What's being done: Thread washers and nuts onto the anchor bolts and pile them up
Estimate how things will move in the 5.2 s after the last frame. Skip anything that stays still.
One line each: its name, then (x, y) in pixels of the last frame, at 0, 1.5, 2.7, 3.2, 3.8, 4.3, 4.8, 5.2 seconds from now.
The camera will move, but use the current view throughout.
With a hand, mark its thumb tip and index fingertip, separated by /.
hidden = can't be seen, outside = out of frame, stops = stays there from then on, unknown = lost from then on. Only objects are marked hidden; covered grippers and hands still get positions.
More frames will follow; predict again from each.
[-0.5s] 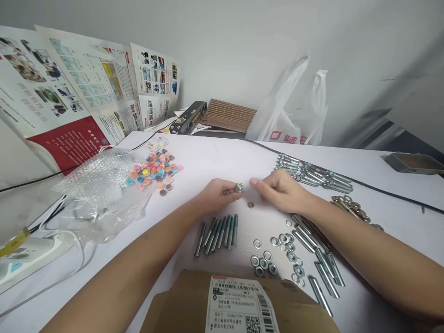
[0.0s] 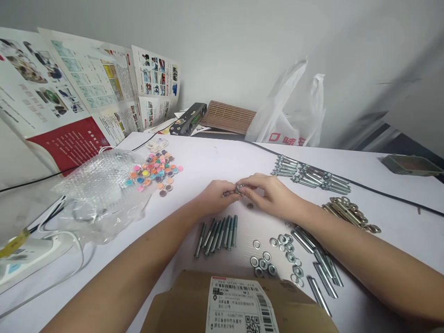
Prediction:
silver anchor bolt: (232, 191) (232, 194) (280, 177) stops
silver anchor bolt: (230, 232) (230, 232) (230, 232) (230, 232) (230, 232) (230, 232) (235, 228) (230, 197)
left hand: (241, 196)/(235, 202) (241, 201)/(233, 206) (241, 193)/(240, 185) (241, 193)/(240, 189) (239, 194)/(239, 193) (223, 199)/(230, 201) (224, 200)/(228, 203) (243, 211)/(238, 207)
right hand: (244, 191)/(236, 190) (254, 192)/(268, 206) (278, 179)/(284, 181) (289, 172)/(295, 170) (295, 220)/(302, 219) (268, 226)/(281, 237) (238, 227)/(249, 228) (245, 203)/(248, 210)

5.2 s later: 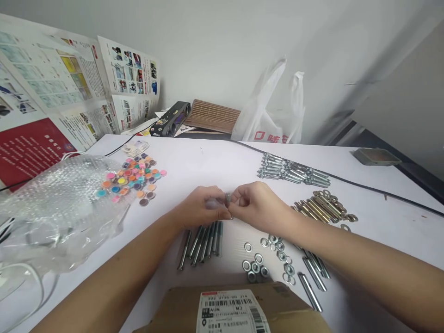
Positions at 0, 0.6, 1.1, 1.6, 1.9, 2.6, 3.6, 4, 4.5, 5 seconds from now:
silver bolt sleeve: (310, 292) (296, 256) (285, 227) (232, 195) (233, 198) (226, 202) (222, 202) (222, 202) (220, 201) (221, 194)
silver flat washer: (248, 246) (248, 246) (248, 246) (248, 246) (248, 246) (250, 247) (230, 201) (229, 201) (228, 201) (228, 192)
silver spring washer: (277, 223) (277, 223) (277, 223) (277, 223) (277, 223) (277, 223) (277, 223) (273, 223) (267, 223) (228, 190)
left hand: (232, 215)/(227, 210) (233, 210)/(231, 209) (231, 211)/(226, 210) (231, 210)/(226, 211) (232, 211)/(227, 210) (233, 216)/(233, 206) (232, 211)/(234, 207) (232, 210)/(233, 207) (232, 210)/(232, 207) (232, 200)/(230, 196)

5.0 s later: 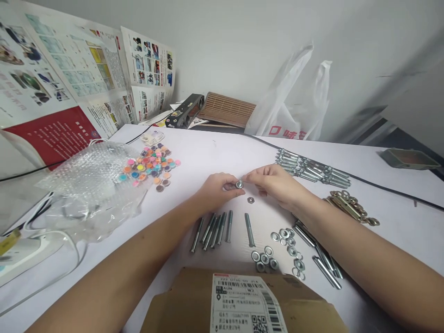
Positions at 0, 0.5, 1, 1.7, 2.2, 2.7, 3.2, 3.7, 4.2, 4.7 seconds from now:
silver hex nut: (264, 258) (264, 258) (264, 258) (257, 252) (249, 221) (237, 184) stops
right hand: (245, 180)/(253, 189) (242, 181)/(249, 190) (264, 229)/(272, 231) (271, 259)/(280, 259) (253, 227)/(262, 230) (240, 184)/(252, 194) (247, 184)/(242, 183) (254, 179)/(252, 184) (249, 189)/(247, 186) (243, 190)/(236, 185)

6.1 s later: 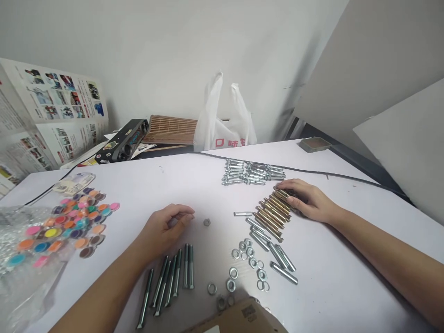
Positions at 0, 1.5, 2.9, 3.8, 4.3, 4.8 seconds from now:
silver anchor bolt: (191, 266) (191, 266) (177, 219) (183, 218) stops
bunch of gold bolts: (275, 211) (278, 224) (252, 256) stops
silver hex nut: (231, 285) (231, 285) (231, 285) (221, 259) (216, 237) (214, 238)
right hand: (288, 199)/(278, 188) (313, 232)/(300, 212) (195, 223)/(200, 229) (235, 260)/(228, 264) (226, 241)/(217, 238) (235, 264)/(237, 257)

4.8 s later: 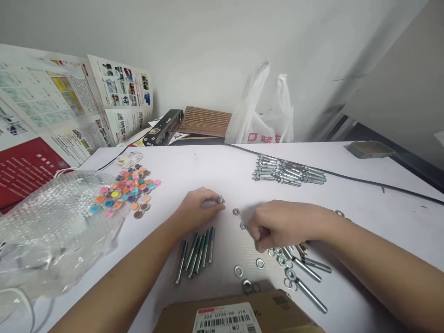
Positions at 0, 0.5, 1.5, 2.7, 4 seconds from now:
silver flat washer: (257, 245) (253, 235) (247, 238) stops
silver bolt sleeve: hidden hidden (277, 234) (221, 195) (215, 203)
right hand: (265, 253)/(267, 248) (255, 236)/(261, 236) (283, 240)/(292, 238) (225, 200)/(225, 198) (256, 226)/(263, 230)

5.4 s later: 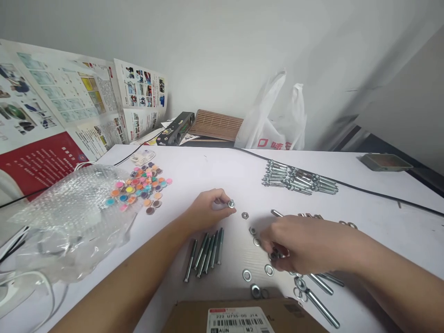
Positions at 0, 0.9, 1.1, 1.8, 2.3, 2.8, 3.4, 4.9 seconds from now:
silver anchor bolt: (223, 204) (222, 204) (224, 207) (224, 206) (224, 204) (223, 204) (222, 202) (231, 200)
silver bolt sleeve: (223, 204) (223, 204) (225, 207) (225, 206) (224, 204) (224, 204) (223, 202) (231, 200)
silver hex nut: (274, 255) (273, 250) (263, 228) (234, 204) (232, 203) (231, 203) (230, 201) (241, 197)
left hand: (235, 209)/(230, 207) (234, 209)/(230, 207) (234, 211)/(232, 208) (236, 210)/(231, 209) (235, 210)/(230, 209) (233, 207)/(227, 207) (232, 206)/(227, 205) (235, 204)/(238, 196)
right hand: (285, 261)/(278, 259) (286, 255)/(284, 253) (269, 235)/(269, 236) (238, 210)/(232, 206) (237, 212)/(237, 205) (241, 209)/(250, 216) (245, 195)/(243, 203) (240, 203)/(238, 196)

